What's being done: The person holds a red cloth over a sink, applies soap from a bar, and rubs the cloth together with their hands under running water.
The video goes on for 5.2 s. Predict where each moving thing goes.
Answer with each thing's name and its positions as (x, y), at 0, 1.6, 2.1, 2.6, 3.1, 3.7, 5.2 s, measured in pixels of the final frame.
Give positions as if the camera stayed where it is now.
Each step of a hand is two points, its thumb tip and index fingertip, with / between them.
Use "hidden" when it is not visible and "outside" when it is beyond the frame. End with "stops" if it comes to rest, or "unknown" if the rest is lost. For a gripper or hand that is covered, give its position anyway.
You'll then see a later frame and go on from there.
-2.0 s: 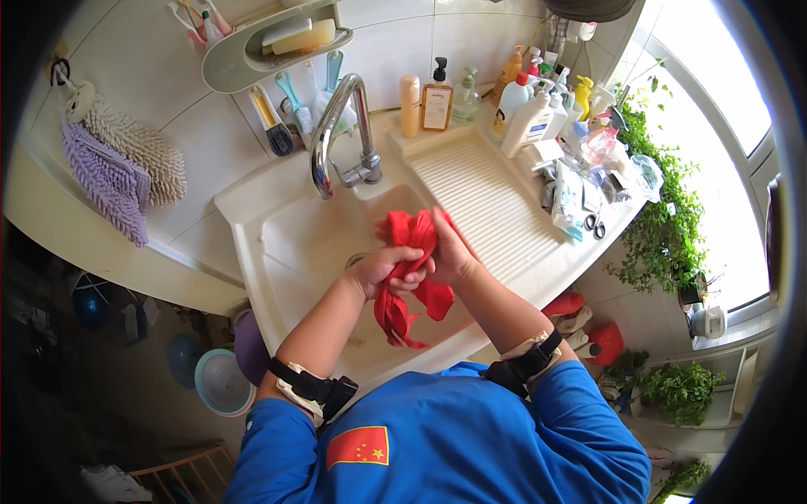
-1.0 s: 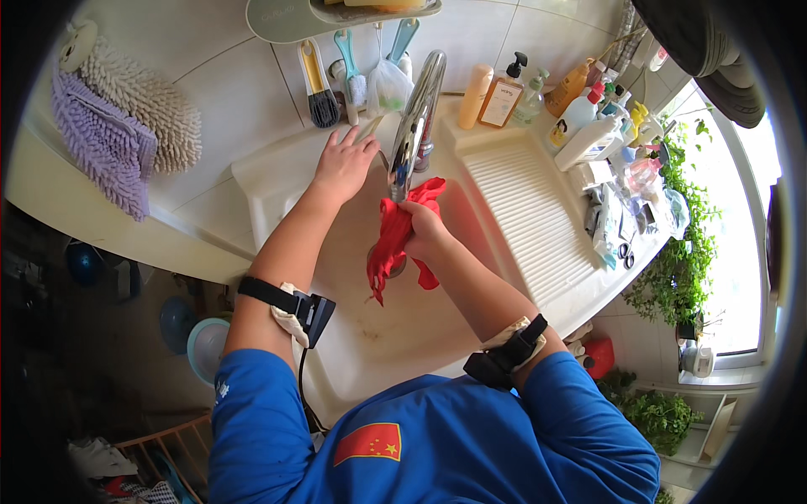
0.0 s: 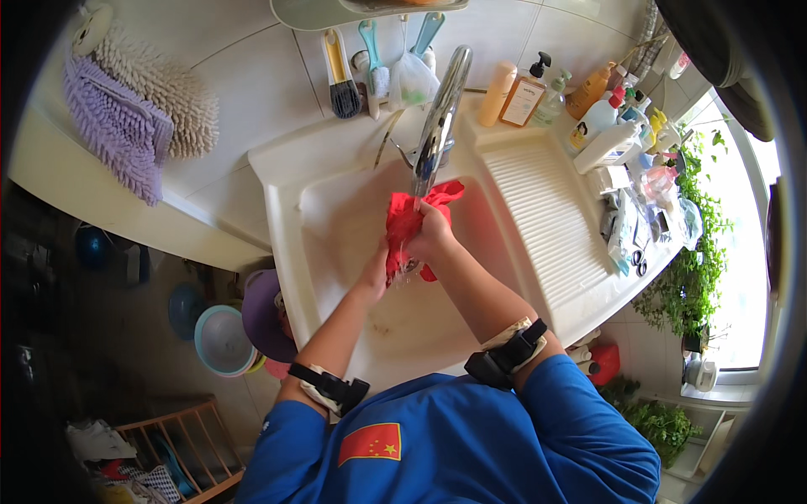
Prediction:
red cloth: (406, 224) (401, 215) (425, 274) (437, 209) (418, 213) (420, 228) (422, 229)
left hand: (382, 233)/(403, 228) (439, 222)/(433, 203) (418, 216)/(420, 205) (409, 230)/(418, 215) (413, 213)/(412, 196) (409, 245)/(413, 228) (448, 233)/(439, 229)
right hand: (416, 199)/(402, 198) (435, 190)/(407, 200) (423, 197)/(397, 206) (439, 182)/(426, 178) (417, 196)/(393, 198) (426, 195)/(403, 211) (432, 209)/(418, 220)

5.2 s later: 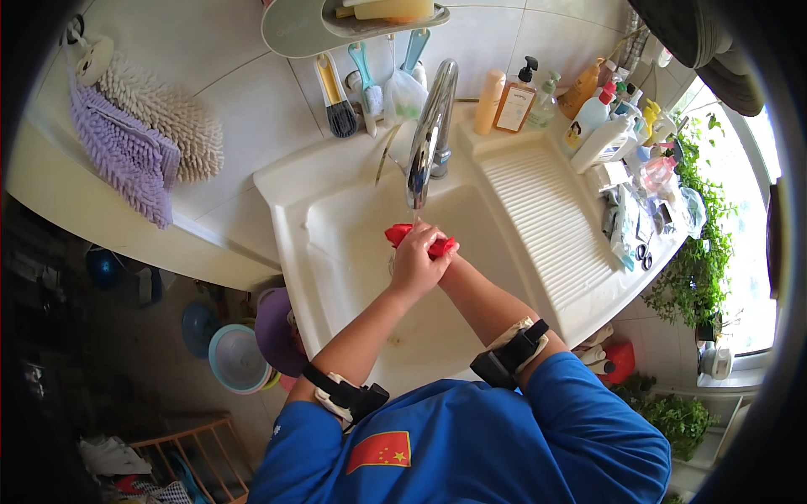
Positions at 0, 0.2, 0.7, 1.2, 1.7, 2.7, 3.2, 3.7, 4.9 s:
red cloth: (422, 241) (421, 228) (418, 224) (424, 252) (430, 233) (410, 221) (400, 283) (425, 240) (426, 247)
left hand: (447, 243)/(438, 239) (431, 223)/(420, 233) (425, 218)/(417, 230) (403, 262)/(409, 264) (417, 206)/(430, 204) (409, 246)/(404, 220) (388, 244)/(401, 252) (439, 233)/(427, 239) (378, 95)/(386, 79)
right hand: (432, 221)/(418, 232) (416, 220)/(402, 229) (409, 224)/(396, 231) (464, 194)/(455, 202) (452, 224)/(404, 251) (402, 216)/(391, 220) (385, 282)/(385, 296) (425, 224)/(405, 233) (423, 228)/(417, 232)

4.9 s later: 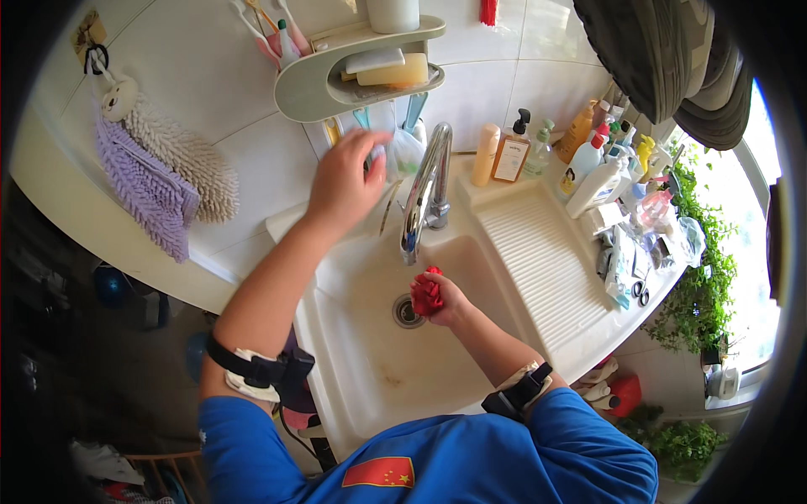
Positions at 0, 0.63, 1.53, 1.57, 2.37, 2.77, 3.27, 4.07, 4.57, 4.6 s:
red cloth: (427, 294) (442, 309) (436, 290) (431, 291) (431, 287) (428, 265) (420, 290) (434, 287) (440, 270) (441, 270)
white soap bar: (375, 59) (389, 60) (353, 251) (353, 281) hidden hidden hidden hidden hidden hidden
left hand: (381, 157)/(388, 142) (400, 73)/(384, 48) (366, 242)/(359, 213) (369, 278)/(359, 249) (396, 261)/(396, 259) (427, 276)/(417, 259) (382, 250)/(402, 259) (404, 255)/(414, 262) (405, 267)/(424, 262) (404, 268)/(421, 261)
right hand: (424, 276)/(419, 280) (441, 290)/(433, 295) (441, 271)/(429, 274) (438, 270)/(425, 274) (417, 286)/(404, 285) (428, 253)/(410, 264) (407, 293)/(399, 288) (416, 289)/(409, 286) (413, 260)/(409, 281) (413, 259)/(408, 280)

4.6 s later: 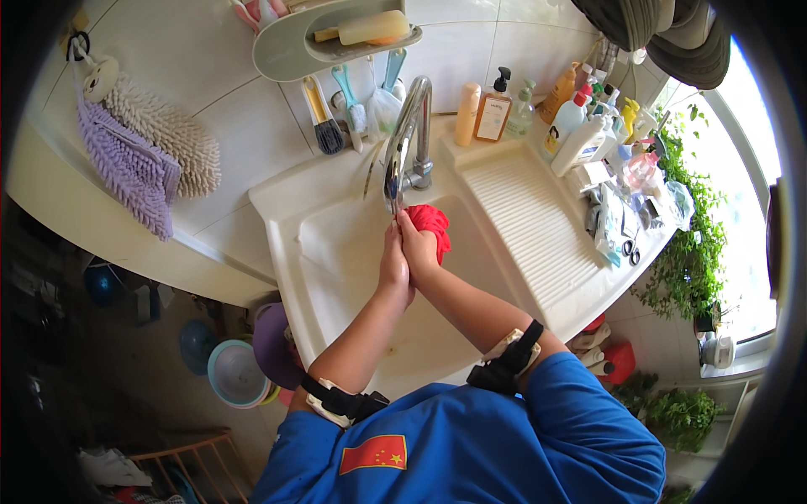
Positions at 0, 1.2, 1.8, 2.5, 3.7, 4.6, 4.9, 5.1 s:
red cloth: (427, 227) hidden (418, 255) (423, 231) (423, 242) (430, 223) (415, 252) (440, 237)
white soap bar: hidden (412, 229) (395, 230) (430, 266) (375, 265) (413, 246) (363, 217) (428, 248)
left hand: (390, 226)/(407, 220) (418, 229)/(418, 211) (415, 232)/(409, 211) (430, 253)/(431, 229) (400, 249)/(397, 237) (432, 237)/(415, 208) (369, 204)/(369, 201) (448, 245)/(439, 222)
right hand: (399, 217)/(395, 240) (417, 224)/(397, 226) (419, 225)/(393, 226) (429, 214)/(398, 215) (447, 205)/(433, 201) (410, 222)/(393, 210) (405, 238)/(390, 238) (425, 217)/(403, 216)

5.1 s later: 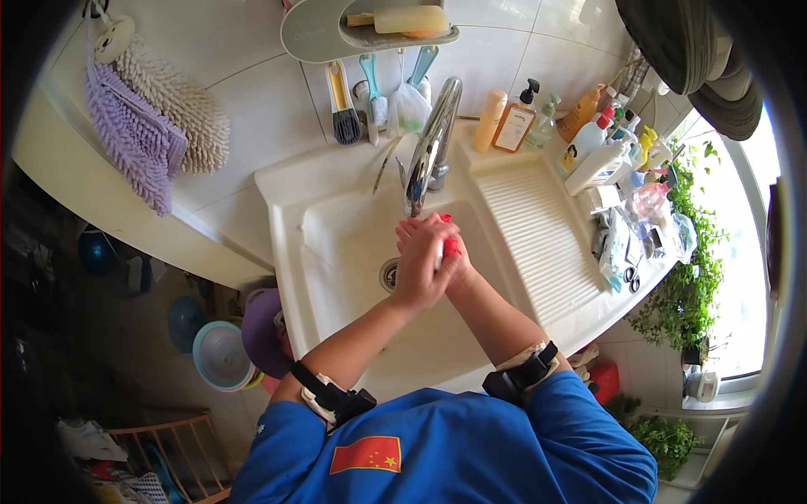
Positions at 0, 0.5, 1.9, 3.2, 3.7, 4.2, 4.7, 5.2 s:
red cloth: (449, 243) (426, 253) (462, 235) (441, 232) (452, 233) (421, 237) (443, 226) (436, 242)
white soap bar: (439, 255) (418, 237) (447, 245) (427, 243) (407, 240) (389, 238) (406, 244) (423, 251)
left hand: (459, 253)/(453, 229) (435, 234)/(428, 215) (444, 238)/(453, 233) (449, 244)/(439, 227) (422, 241)/(430, 229) (397, 238)/(388, 226) (410, 237)/(423, 238) (428, 262)/(419, 232)
right hand: (436, 221)/(413, 218) (441, 222)/(407, 225) (434, 224)/(422, 220) (425, 238)/(410, 240) (428, 225)/(422, 225) (405, 240)/(392, 234) (417, 240)/(416, 226) (421, 227)/(411, 230)

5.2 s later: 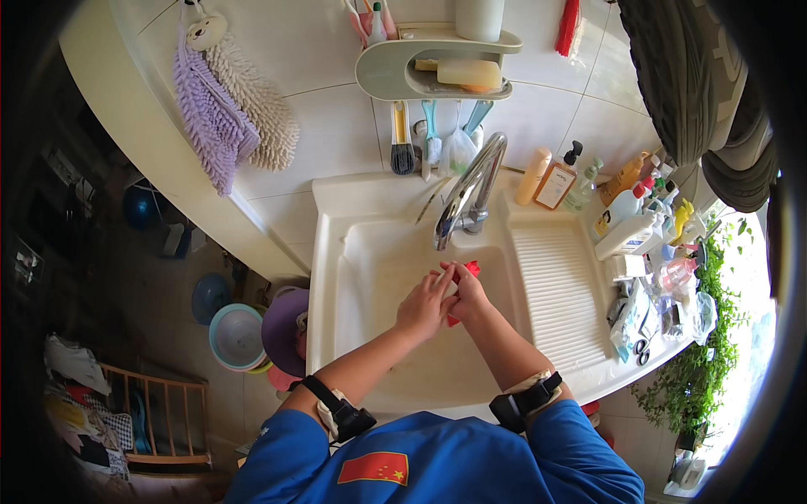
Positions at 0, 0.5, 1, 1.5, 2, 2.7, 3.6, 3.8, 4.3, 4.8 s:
red cloth: (463, 280) (453, 286) (468, 288) (473, 296) (469, 288) (451, 265) (447, 263) (449, 273) (447, 282) (449, 261)
white soap bar: (448, 285) (426, 266) (379, 187) (452, 65) (464, 64) (464, 64) hidden hidden hidden hidden
left hand: (450, 295)/(448, 267) (436, 264)/(429, 259) (379, 200)/(380, 186) (465, 76)/(466, 58) (433, 144)/(443, 125) (445, 273)/(433, 250) (455, 293)/(463, 274) (430, 258)/(432, 249) (423, 298)/(428, 289) (451, 272)/(445, 270)
right hand: (452, 263)/(443, 264) (442, 278)/(436, 280) (469, 274)/(460, 271) (481, 281)/(472, 278) (486, 267)/(468, 266) (435, 265)/(420, 257) (450, 256)/(428, 253) (430, 267)/(411, 263) (465, 259)/(449, 257) (446, 263)/(437, 265)

